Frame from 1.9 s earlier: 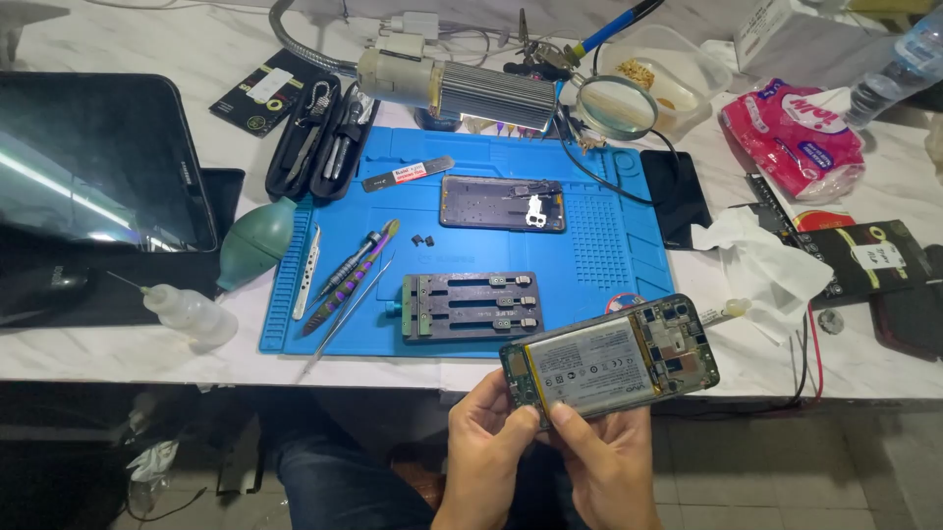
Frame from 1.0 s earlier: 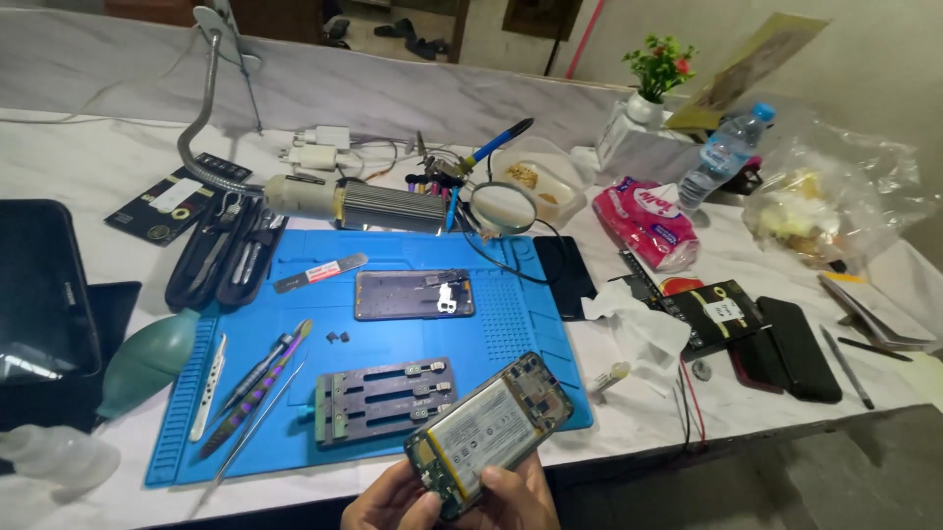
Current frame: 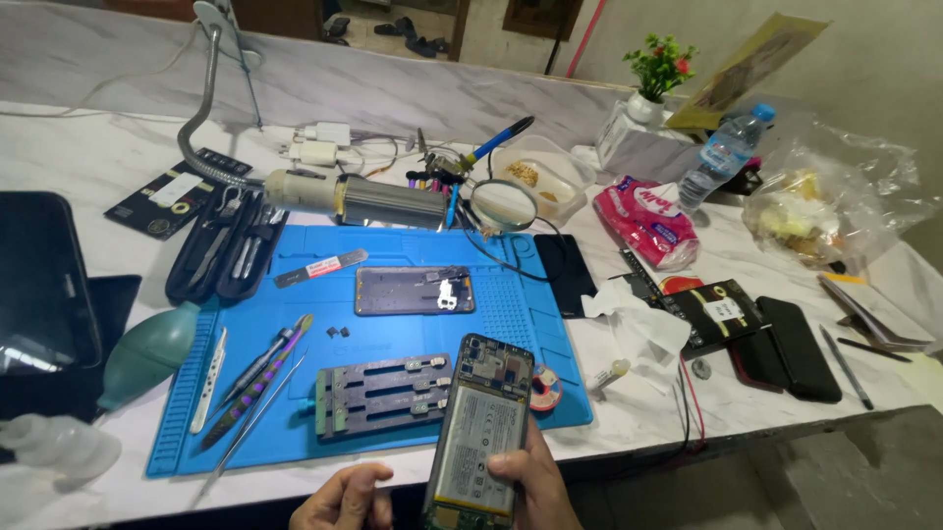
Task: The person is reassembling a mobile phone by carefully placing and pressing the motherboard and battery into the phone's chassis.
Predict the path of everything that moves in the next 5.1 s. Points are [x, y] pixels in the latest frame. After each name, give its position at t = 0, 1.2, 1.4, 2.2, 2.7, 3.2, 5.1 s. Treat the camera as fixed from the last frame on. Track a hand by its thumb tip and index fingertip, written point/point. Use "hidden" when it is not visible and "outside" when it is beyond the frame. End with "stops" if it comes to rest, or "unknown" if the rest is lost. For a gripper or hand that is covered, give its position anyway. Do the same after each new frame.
opened phone chassis with battery: [482, 434] [447, 482] [449, 492] [442, 475] [452, 361] [461, 336] [519, 499]
grey slotted circuit board holder: [385, 396] [385, 396] [385, 396] [385, 396] [385, 396] [395, 393] [578, 338]
right hand: [493, 452]/[489, 400] [466, 460]/[437, 451] [466, 440]/[439, 436] [456, 433]/[429, 421] [465, 372]/[443, 354] [476, 350]/[460, 339] [543, 527]/outside

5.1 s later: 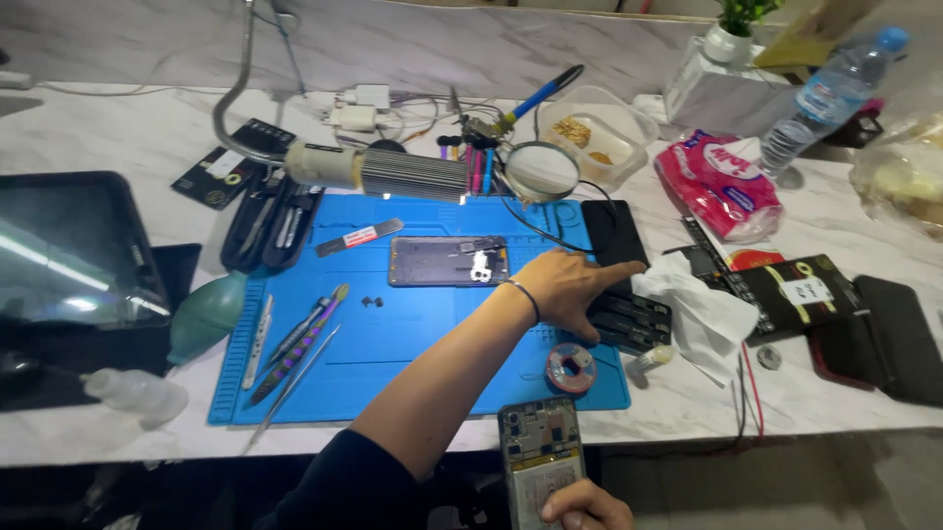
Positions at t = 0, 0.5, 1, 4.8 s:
opened phone chassis with battery: [545, 474] [540, 413] [536, 362] [455, 332]
grey slotted circuit board holder: [619, 318] [575, 277] [90, 371] hidden
left hand: [596, 341]/[643, 266] [544, 288]/[601, 219] [101, 485]/outside unknown

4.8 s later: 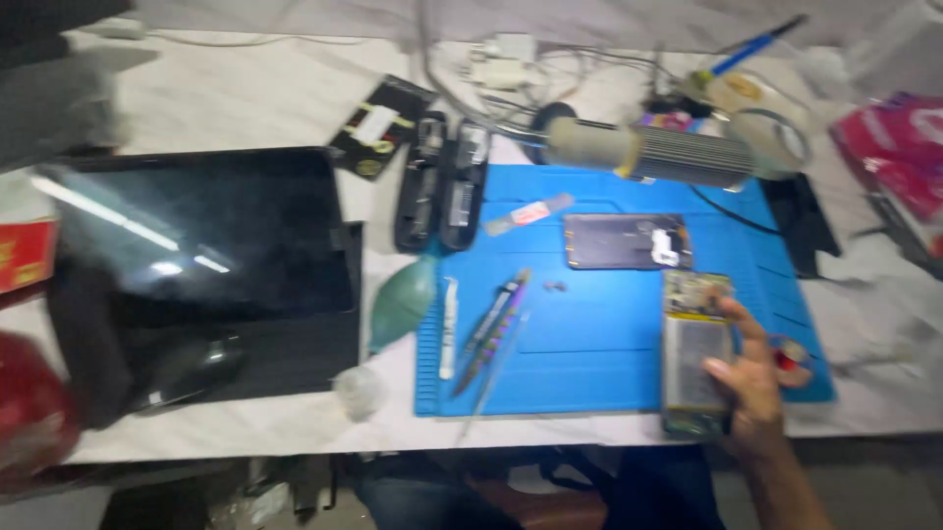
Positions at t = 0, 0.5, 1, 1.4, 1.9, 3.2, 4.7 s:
opened phone chassis with battery: [697, 355] [730, 357] [747, 340] [753, 347] [754, 347] [731, 382] [710, 384]
right hand: [713, 370]/[734, 310] [758, 372]/[787, 307] [761, 356]/[766, 313] [764, 366]/[771, 332] [766, 370]/[775, 331] [747, 374]/[741, 333] [745, 369]/[732, 321]

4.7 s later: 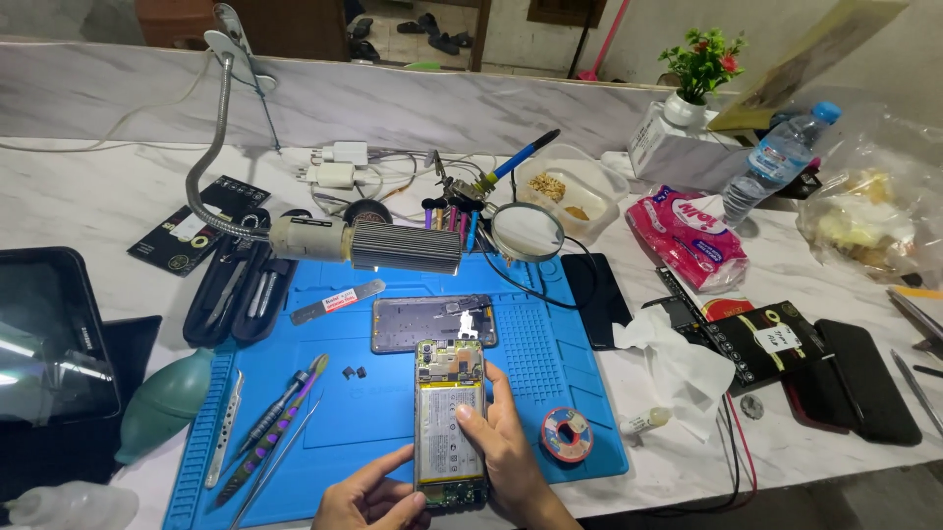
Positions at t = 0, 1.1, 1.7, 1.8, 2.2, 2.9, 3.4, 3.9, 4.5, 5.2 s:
opened phone chassis with battery: [449, 424] [452, 426] [452, 425] [453, 425] [456, 424] [460, 424] [460, 418] [492, 406] [504, 414] [499, 415]
left hand: [426, 496]/[412, 447] [426, 499]/[412, 447] [392, 470]/[411, 449] [385, 468]/[404, 455] [376, 463]/[377, 423] [274, 452]/[294, 421] [389, 465]/[396, 429] [422, 440]/[430, 408] [387, 466]/outside [381, 452]/[393, 496]
right hand: [460, 405]/[469, 360] [466, 422]/[460, 440] [467, 421]/[462, 435] [467, 422]/[463, 436] [471, 425]/[466, 435] [477, 423]/[468, 437] [475, 416]/[467, 426] [510, 424]/[529, 370] [490, 427]/[502, 369] [491, 428]/[494, 373]

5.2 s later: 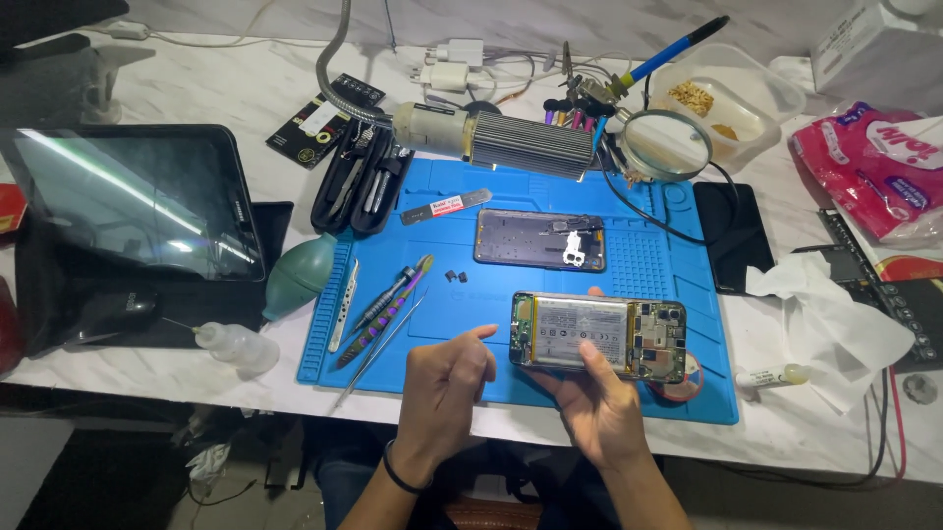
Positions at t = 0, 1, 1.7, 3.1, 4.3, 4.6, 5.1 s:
opened phone chassis with battery: [597, 336] [604, 345] [572, 347] [536, 383] [536, 392] stops
small black phone component: [463, 277] [463, 277] [463, 277] [463, 277] [535, 299] [533, 305] [532, 307]
left hand: [478, 344]/[484, 388] [528, 360]/[521, 315] [501, 332]/[495, 291] [437, 273]/[448, 243] [529, 301]/[531, 302] [528, 305]/[532, 303] [525, 308]/[529, 306]
right hand: [587, 346]/[597, 293] [585, 357]/[620, 295] [557, 377]/[606, 312] [556, 346]/[562, 297] [552, 355]/[553, 306] stops

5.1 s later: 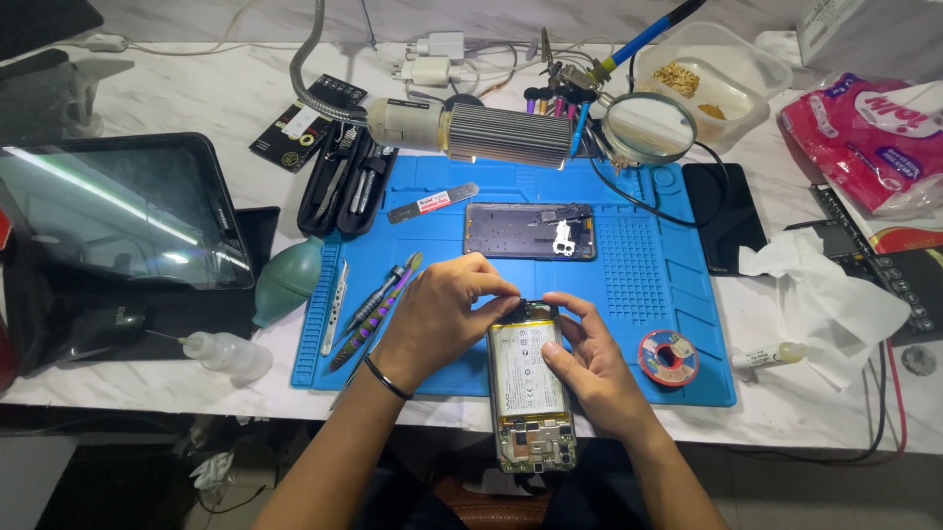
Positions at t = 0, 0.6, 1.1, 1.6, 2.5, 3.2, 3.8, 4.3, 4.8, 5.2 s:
small black phone component: [522, 300] [522, 301] [527, 300] [522, 301] [503, 283] [523, 298] stops
left hand: [515, 302]/[518, 300] [515, 301]/[517, 299] [519, 300]/[520, 296] [516, 301]/[516, 305] [503, 286]/[499, 292] [521, 301]/[522, 294] [524, 311]/[524, 307] [524, 312]/[532, 304] [519, 302]/[526, 290] [525, 309]/[528, 298]

